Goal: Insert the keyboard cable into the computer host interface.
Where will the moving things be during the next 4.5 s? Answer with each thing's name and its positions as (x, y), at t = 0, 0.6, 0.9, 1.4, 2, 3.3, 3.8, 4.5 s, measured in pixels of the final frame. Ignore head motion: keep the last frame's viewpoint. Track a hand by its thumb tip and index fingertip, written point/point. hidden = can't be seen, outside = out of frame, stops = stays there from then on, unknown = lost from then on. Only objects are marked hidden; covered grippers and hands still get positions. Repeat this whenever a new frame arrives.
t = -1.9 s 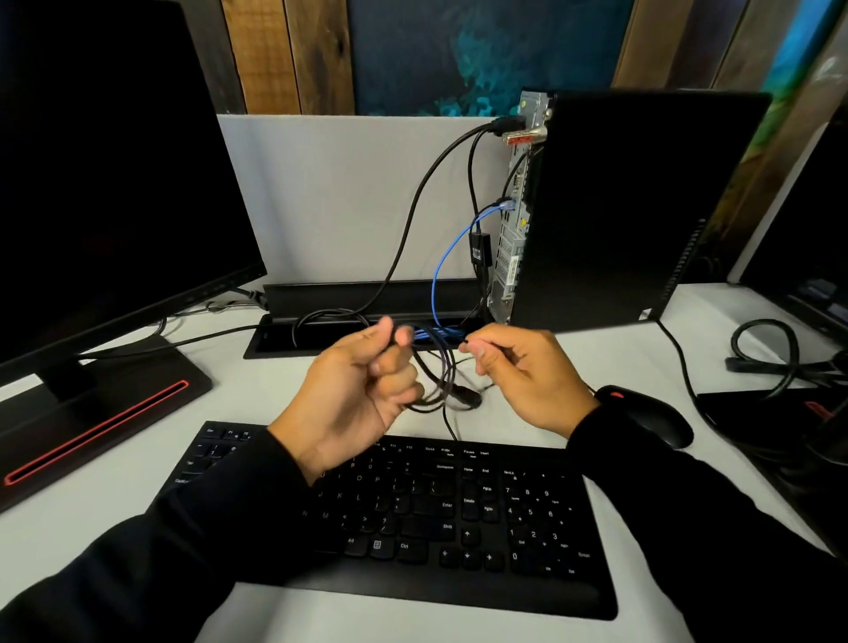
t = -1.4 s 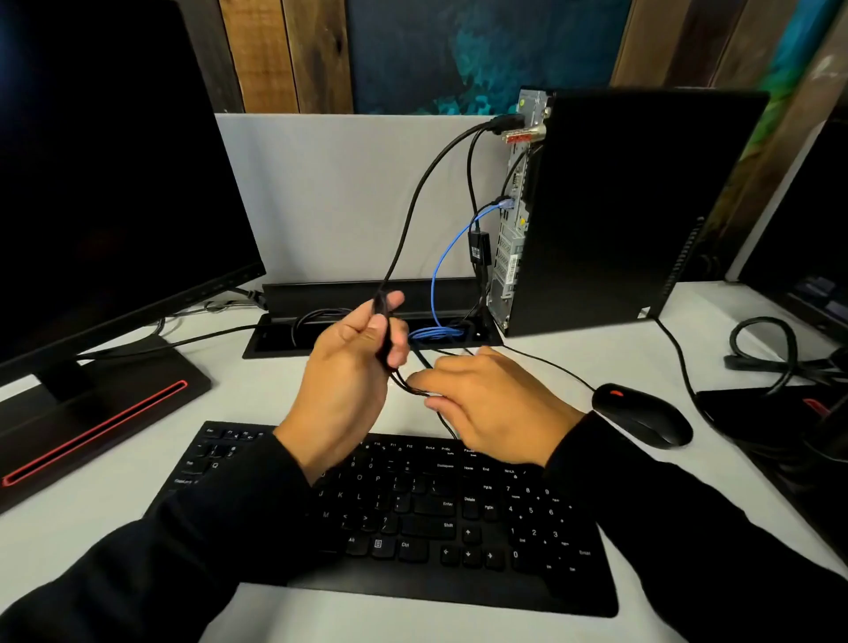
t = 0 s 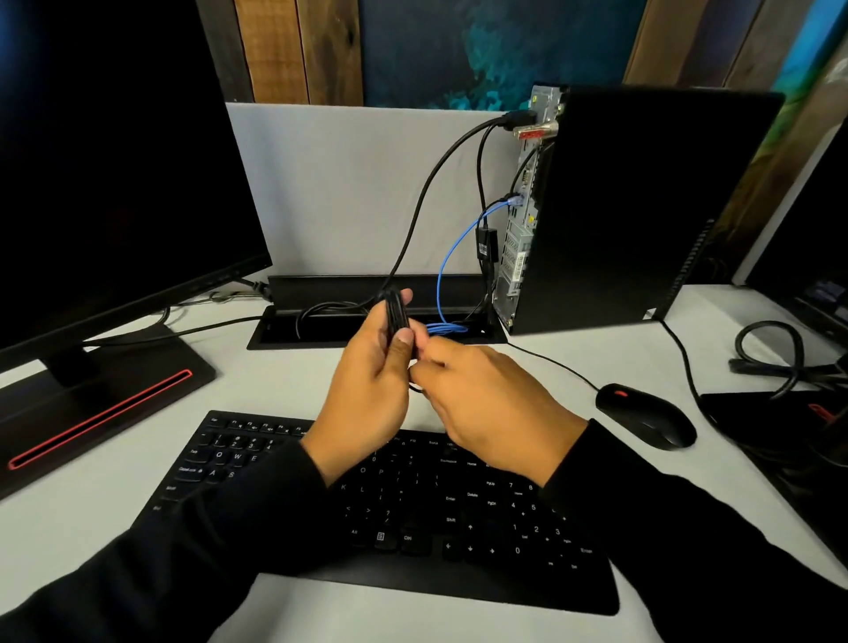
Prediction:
thin black keyboard USB cable: (398, 325) (418, 370) (370, 339) (419, 353) (372, 324) (445, 347) (369, 329) (409, 354)
left hand: (405, 330)/(421, 301) (420, 323)/(391, 361) (340, 297)/(354, 315) (394, 309)/(428, 330) (343, 296)/(377, 287) (418, 311)/(426, 351) (334, 300)/(348, 319) (377, 318)/(389, 348)
right hand: (444, 394)/(422, 384) (527, 319)/(509, 320) (469, 381)/(473, 392) (431, 355)/(442, 299) (477, 378)/(474, 389) (452, 334)/(440, 337) (550, 325)/(533, 311) (521, 266)/(512, 248)

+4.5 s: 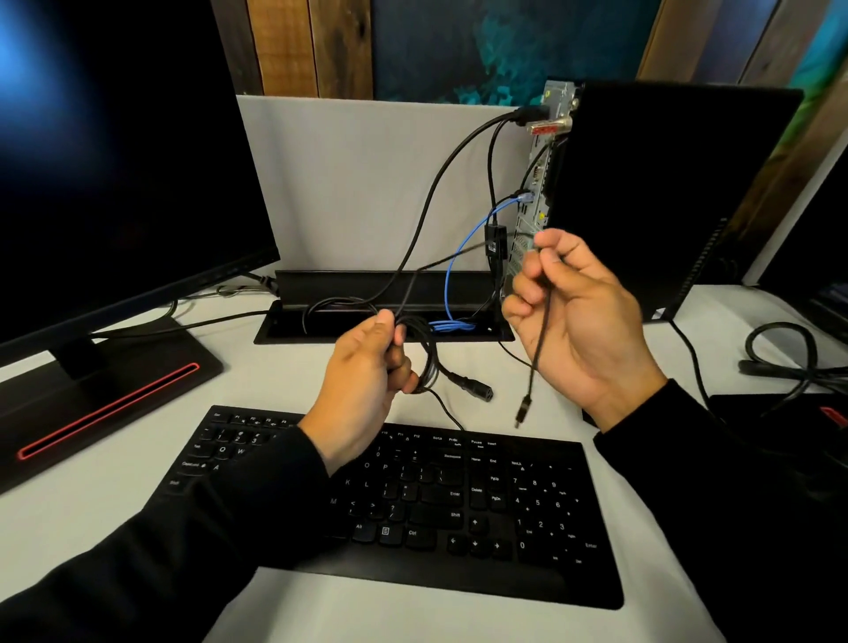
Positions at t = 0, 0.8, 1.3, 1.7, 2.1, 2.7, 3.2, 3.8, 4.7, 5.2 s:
thin black keyboard USB cable: (419, 350) (425, 356) (442, 360) (440, 373) (434, 358) (387, 331) (412, 339) (417, 345) (398, 336) (377, 335)
left hand: (386, 313)/(398, 343) (391, 316)/(406, 344) (404, 319)/(419, 342) (400, 320)/(409, 347) (403, 313)/(410, 343) (352, 294)/(371, 317) (382, 306)/(405, 324) (392, 312)/(413, 327) (360, 312)/(382, 320) (346, 305)/(362, 315)
right hand: (534, 262)/(525, 244) (482, 284)/(479, 255) (464, 334)/(439, 329) (426, 335)/(463, 333) (442, 342)/(433, 336) (567, 374)/(575, 368) (442, 333)/(430, 331) (457, 318)/(452, 314) (400, 408)/(425, 354) (394, 469)/(404, 465)

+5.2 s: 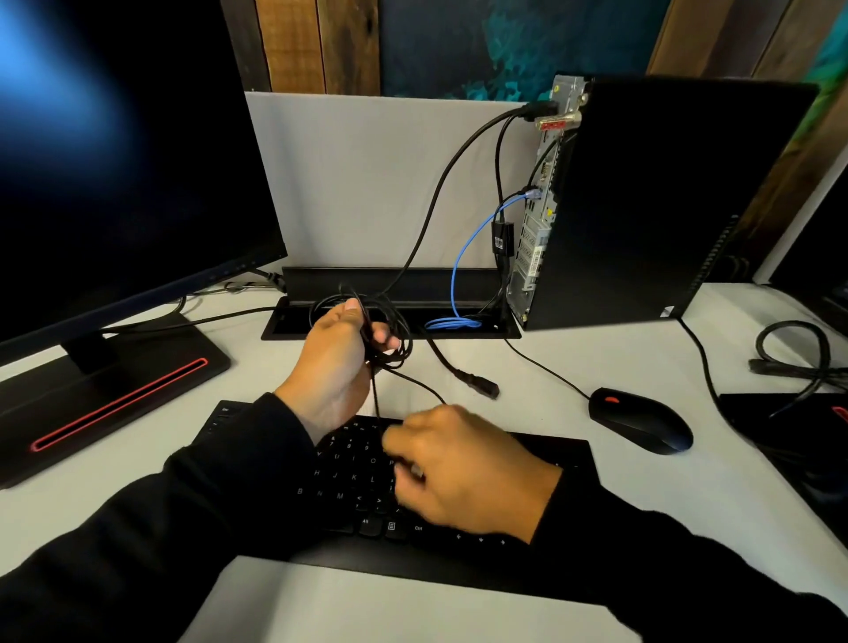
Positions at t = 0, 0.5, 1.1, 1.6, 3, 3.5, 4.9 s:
thin black keyboard USB cable: (383, 331) (409, 345) (427, 340) (407, 337) (457, 357) (442, 352) (468, 336)
left hand: (353, 301)/(368, 311) (388, 308)/(391, 327) (406, 305)/(406, 327) (382, 297)/(395, 319) (441, 319)/(442, 342) (426, 315)/(450, 335) (360, 165)/(385, 184)
right hand: (399, 465)/(410, 461) (479, 316)/(498, 321) (466, 345)/(462, 343) (425, 399)/(428, 374) (492, 282)/(488, 306) (453, 352)/(474, 354) (480, 331)/(468, 333)

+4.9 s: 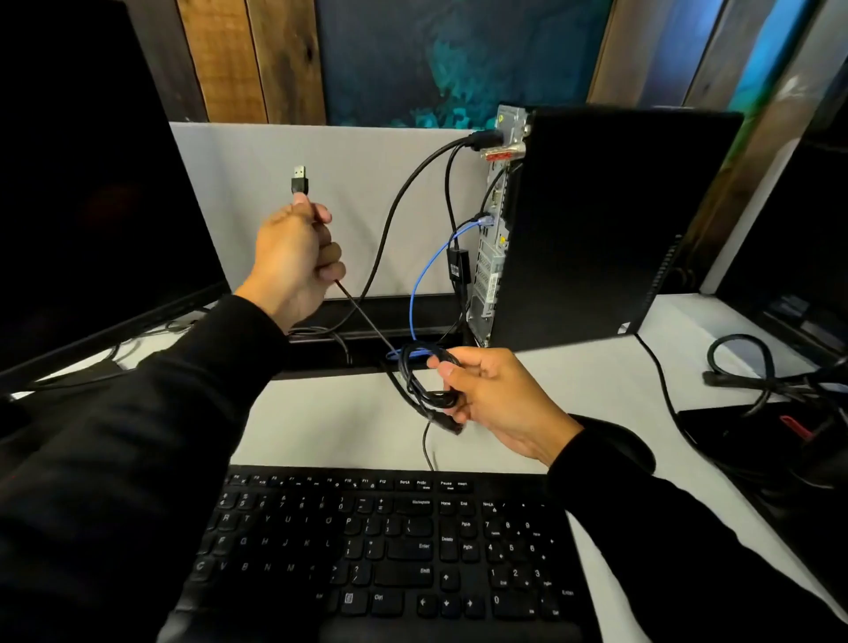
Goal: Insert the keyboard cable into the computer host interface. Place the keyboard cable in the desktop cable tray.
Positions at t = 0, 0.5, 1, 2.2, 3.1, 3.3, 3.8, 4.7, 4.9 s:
thin black keyboard USB cable: (425, 375) (356, 374) (389, 378) (431, 348) (432, 349) (431, 348) (437, 353) (391, 321) (390, 319)
left hand: (301, 201)/(328, 221) (409, 218)/(422, 238) (466, 230)/(469, 223) (462, 214)/(473, 212) (464, 210)/(478, 209) (464, 214)/(477, 207) (449, 286)/(461, 280) (399, 342)/(379, 341) (395, 333)/(382, 331)
right hand: (438, 369)/(426, 371) (439, 323)/(436, 299) (511, 222)/(516, 200) (536, 127)/(536, 99) (523, 127)/(528, 103) (522, 131)/(528, 103) (481, 282)/(485, 247) (391, 374)/(391, 339) (404, 369)/(400, 352)

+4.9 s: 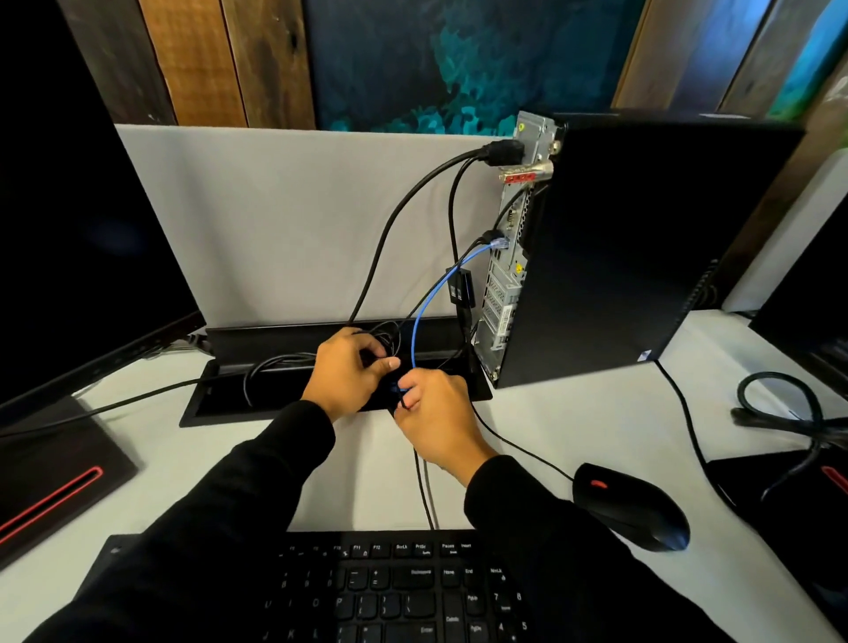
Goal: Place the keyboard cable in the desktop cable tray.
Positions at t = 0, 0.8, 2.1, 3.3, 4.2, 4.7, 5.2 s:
thin black keyboard USB cable: (388, 347) (388, 348) (427, 374) (420, 372) (412, 464) (440, 465) (429, 487)
thick black power cord with plug: (449, 470) (449, 470) (449, 470) (449, 470) (417, 467) (372, 409) (465, 349)
left hand: (393, 362)/(380, 361) (370, 366)/(380, 352) (421, 360)/(414, 394) (402, 374)/(410, 376) (386, 454)/(388, 437) (355, 406)/(365, 407) (441, 367)/(451, 354)
right hand: (404, 407)/(399, 386) (385, 376)/(388, 355) (422, 389)/(424, 394) (447, 378)/(430, 371) (429, 438)/(396, 425) (447, 424)/(441, 434) (515, 378)/(509, 375)

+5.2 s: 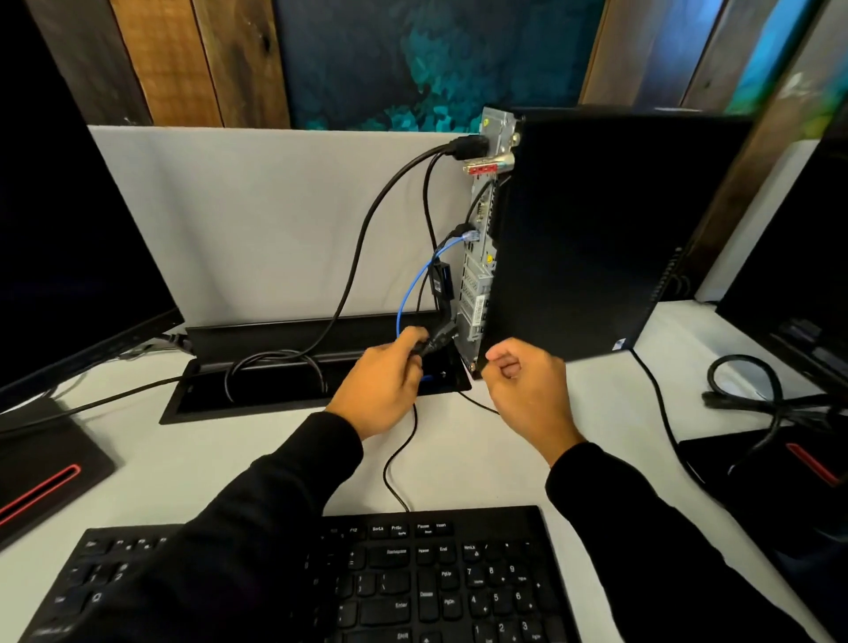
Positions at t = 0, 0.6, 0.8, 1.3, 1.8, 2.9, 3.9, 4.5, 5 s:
thin black keyboard USB cable: (408, 435) (408, 435) (408, 435) (408, 435) (408, 435) (408, 435) (408, 435) (407, 375) (379, 418)
thick black power cord with plug: (439, 338) (457, 344) (452, 348) (454, 341) stops
black keyboard: (325, 593) (325, 593) (325, 593) (325, 593) (325, 593) (322, 616) (343, 522) (337, 529) (337, 529)
left hand: (418, 358)/(428, 345) (460, 357)/(452, 339) (459, 351)/(454, 337) (457, 340)/(454, 336) (464, 340)/(459, 338) outside/(434, 490) (430, 596)/(439, 483) (409, 368)/(394, 365) (382, 392)/(365, 377)
right hand: (491, 367)/(485, 364) (501, 327)/(517, 286) (503, 244)/(539, 186) (493, 145)/(531, 96) (490, 150)/(529, 104) (423, 474)/(416, 419) (444, 436)/(458, 441) (475, 407)/(462, 393) (472, 419)/(467, 391)

